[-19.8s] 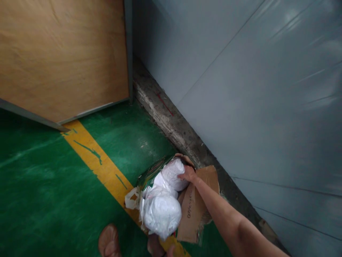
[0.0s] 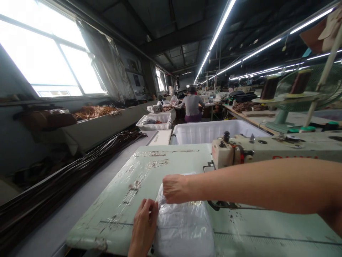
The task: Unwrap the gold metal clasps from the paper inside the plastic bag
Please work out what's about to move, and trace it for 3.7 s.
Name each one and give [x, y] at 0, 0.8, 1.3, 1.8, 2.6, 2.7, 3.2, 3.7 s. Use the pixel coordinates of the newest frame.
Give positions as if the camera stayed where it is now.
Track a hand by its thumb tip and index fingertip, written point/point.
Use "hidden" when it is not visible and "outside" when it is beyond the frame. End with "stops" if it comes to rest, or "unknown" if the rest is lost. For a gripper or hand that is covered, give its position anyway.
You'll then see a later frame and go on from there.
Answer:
white plastic bag of wrapped clasps: [183, 221] [186, 218] [189, 216] [194, 211] [198, 217] [200, 217] [202, 215] [199, 213]
small dark thread snips: hidden hidden hidden [254, 220] [222, 204] [226, 204] [220, 209] [215, 210]
left hand: [159, 203]/[157, 213] [162, 203]/[159, 213] [160, 203]/[158, 208] [201, 214]/[198, 206] [199, 212]/[196, 211] [199, 210]/[196, 212] [202, 202]/[201, 196] [200, 203]/[202, 204]
right hand: [169, 197]/[178, 197] [203, 194]/[213, 204] [226, 204]/[229, 211] [262, 223]/[270, 226] [220, 209]/[227, 209] [223, 208]/[229, 210] [221, 214]/[221, 210] [217, 215]/[217, 210]

